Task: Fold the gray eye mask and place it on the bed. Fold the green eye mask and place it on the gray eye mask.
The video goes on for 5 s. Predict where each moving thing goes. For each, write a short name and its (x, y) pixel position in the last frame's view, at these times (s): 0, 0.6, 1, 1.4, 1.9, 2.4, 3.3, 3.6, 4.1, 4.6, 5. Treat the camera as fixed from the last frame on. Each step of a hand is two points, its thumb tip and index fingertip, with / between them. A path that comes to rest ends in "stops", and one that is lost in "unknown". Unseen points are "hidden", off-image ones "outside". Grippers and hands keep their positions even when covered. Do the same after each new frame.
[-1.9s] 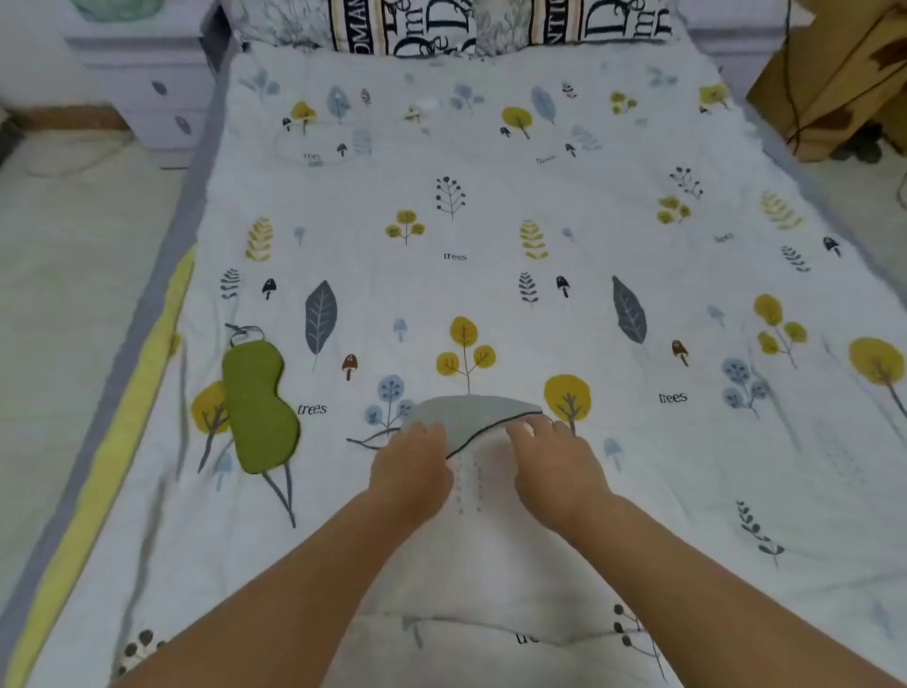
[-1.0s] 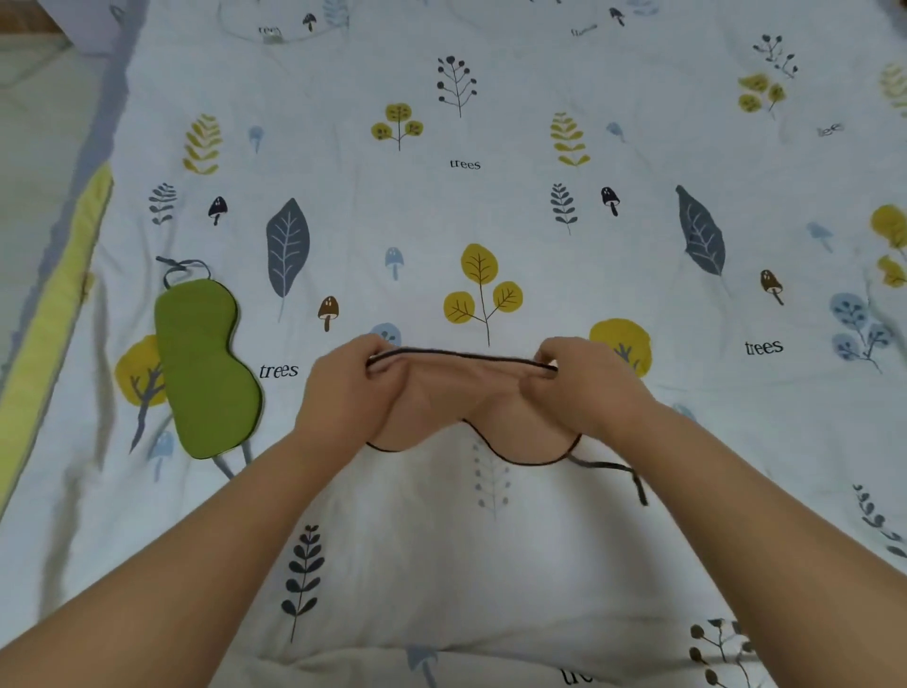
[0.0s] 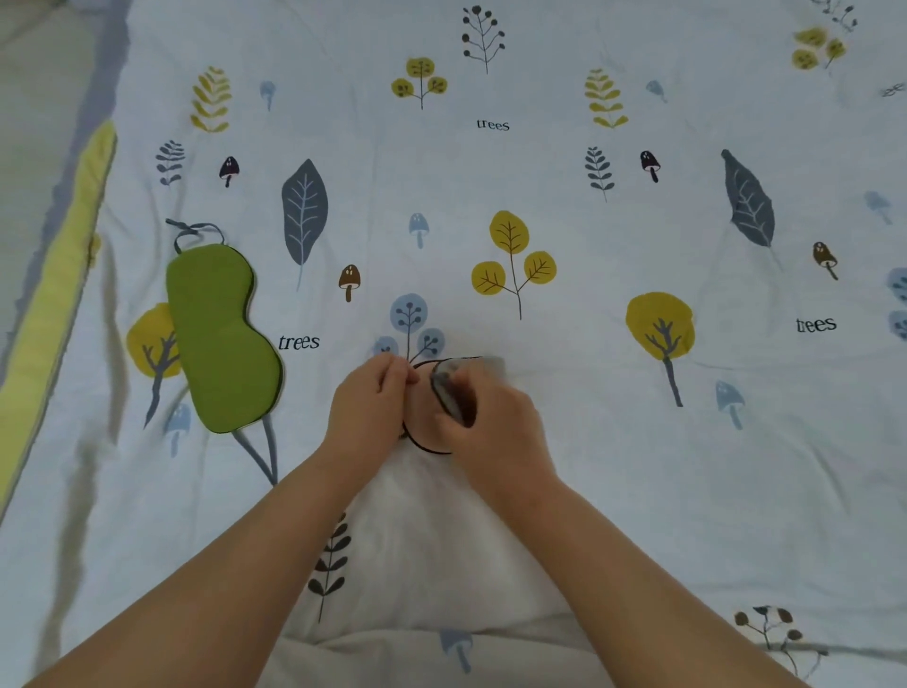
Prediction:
gray eye mask: (453, 397) (474, 401) (467, 417) (480, 418) (529, 359) (536, 347) stops
green eye mask: (220, 338) (220, 338) (220, 338) (220, 338) (220, 338) (220, 338) (212, 335) (219, 332) (281, 348) (378, 442) (388, 461)
left hand: (399, 361)/(422, 381) (427, 371)/(425, 373) (457, 405)/(449, 352) (448, 396)/(431, 389) (498, 326)/(488, 331) (505, 317)/(485, 315) (222, 396)/(195, 361) (211, 377)/(209, 337) (257, 362)/(263, 326) (325, 410)/(302, 398) (301, 454)/(295, 432)
right hand: (422, 391)/(436, 391) (507, 377)/(515, 378) (468, 416)/(492, 361) (512, 382)/(531, 339) (554, 329)/(565, 329) (571, 323)/(589, 322) (293, 408)/(283, 368) (258, 440)/(255, 345) (324, 349)/(314, 351) (458, 399)/(475, 388) (469, 464)/(478, 419)

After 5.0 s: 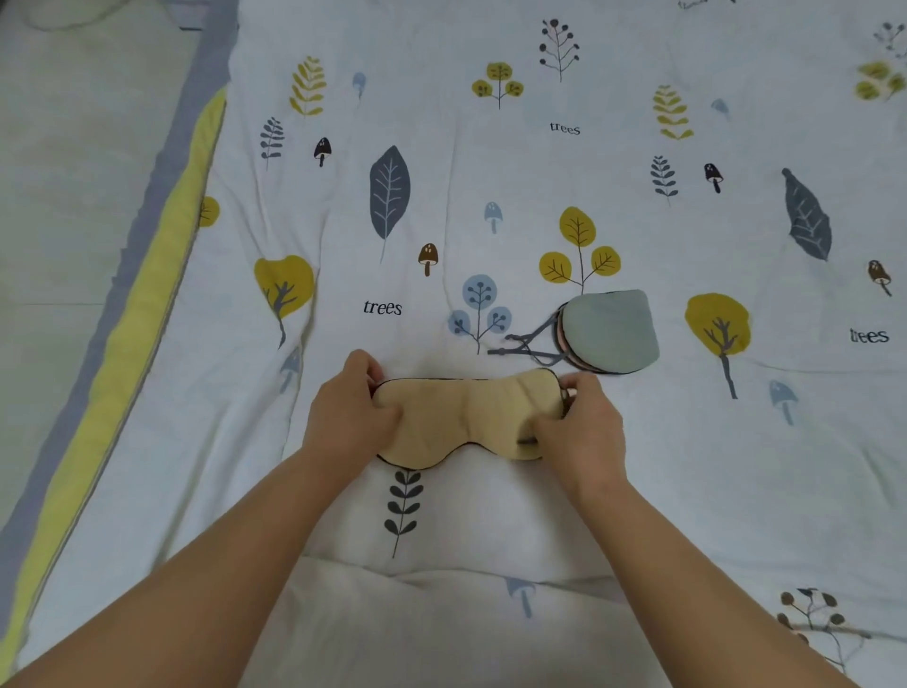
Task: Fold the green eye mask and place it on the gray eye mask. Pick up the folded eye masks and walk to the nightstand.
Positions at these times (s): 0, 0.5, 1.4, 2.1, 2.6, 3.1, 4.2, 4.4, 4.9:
green eye mask: (466, 417) (431, 404) (476, 423) (560, 370) (612, 329) (614, 344) hidden hidden hidden
left hand: (386, 404)/(384, 383) (402, 386)/(409, 389) (456, 417)/(449, 382) (537, 327)/(529, 330) (584, 293)/(565, 292) (587, 304)/(576, 304) unknown
right hand: (541, 427)/(549, 388) (394, 443)/(379, 423) (476, 416)/(502, 367) (579, 333)/(589, 329) (628, 291)/(647, 275) (624, 307)/(634, 310) unknown

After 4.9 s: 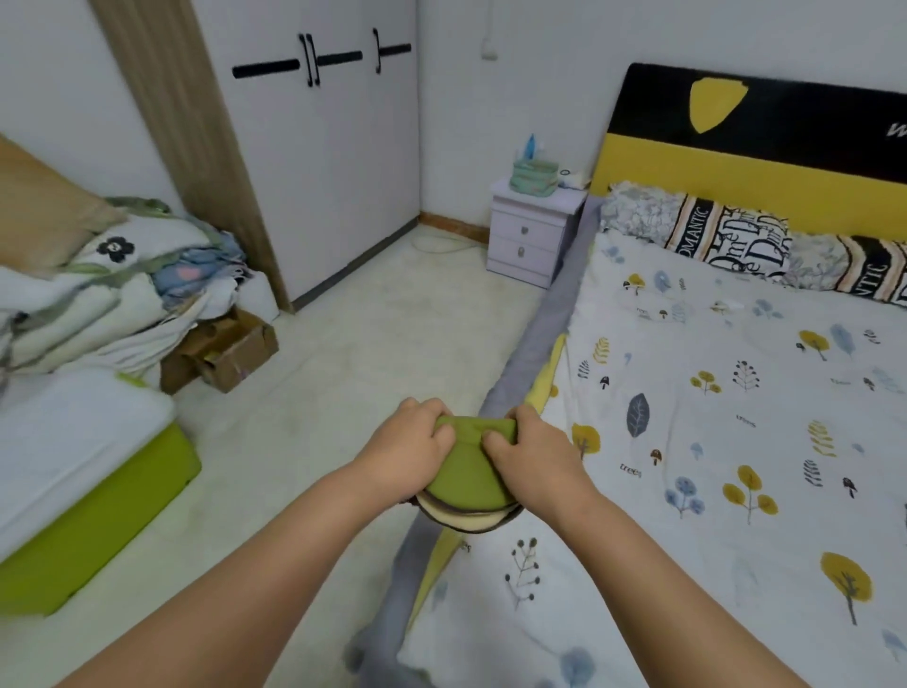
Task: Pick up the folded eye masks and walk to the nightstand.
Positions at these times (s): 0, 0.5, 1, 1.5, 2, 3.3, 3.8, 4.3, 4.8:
green eye mask: (469, 468) (325, 397) (299, 298) (262, 248) (319, 217) (435, 137) (478, 125) (499, 114) (522, 116)
left hand: (445, 418)/(451, 415) (298, 353)/(311, 355) (275, 262)/(287, 268) (254, 215)/(267, 224) (318, 192)/(326, 199) (437, 120)/(442, 127) (479, 110)/(482, 116) (501, 102)/(504, 107) (524, 106)/(527, 111)
right hand: (487, 425)/(499, 428) (335, 350)/(356, 350) (301, 258)/(324, 265) (270, 216)/(290, 226) (330, 192)/(342, 200) (444, 120)/(451, 127) (487, 110)/(492, 117) (507, 100)/(512, 106) (529, 104)/(534, 111)

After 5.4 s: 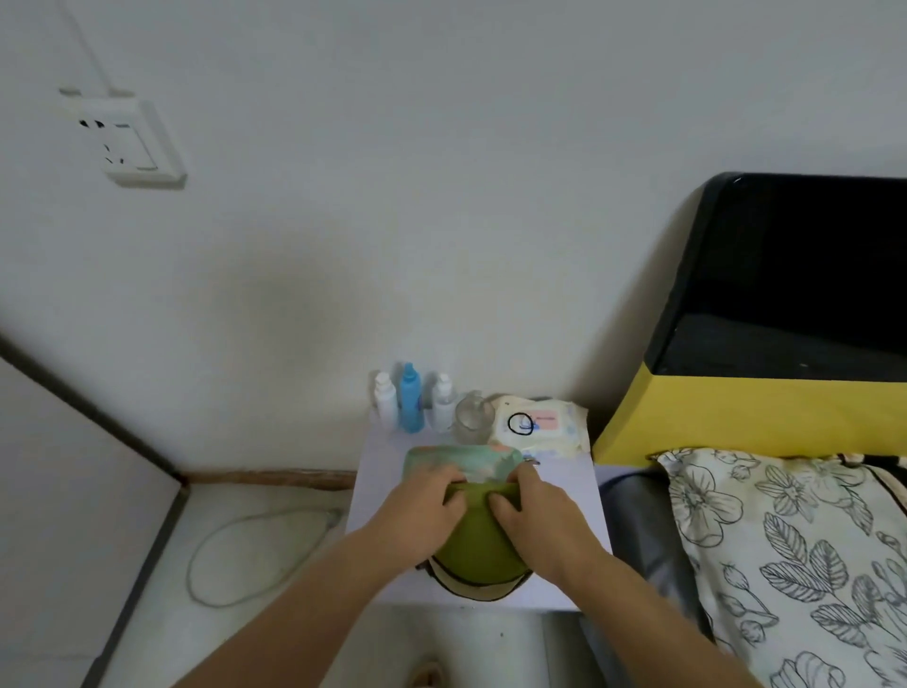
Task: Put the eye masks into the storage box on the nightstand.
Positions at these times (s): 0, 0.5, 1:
green eye mask: (478, 536) (466, 500) (464, 520)
left hand: (465, 486)/(470, 473) (456, 464)/(461, 461) (451, 490)/(453, 489)
right hand: (490, 487)/(504, 489) (475, 463)/(486, 467) (468, 492)/(474, 492)

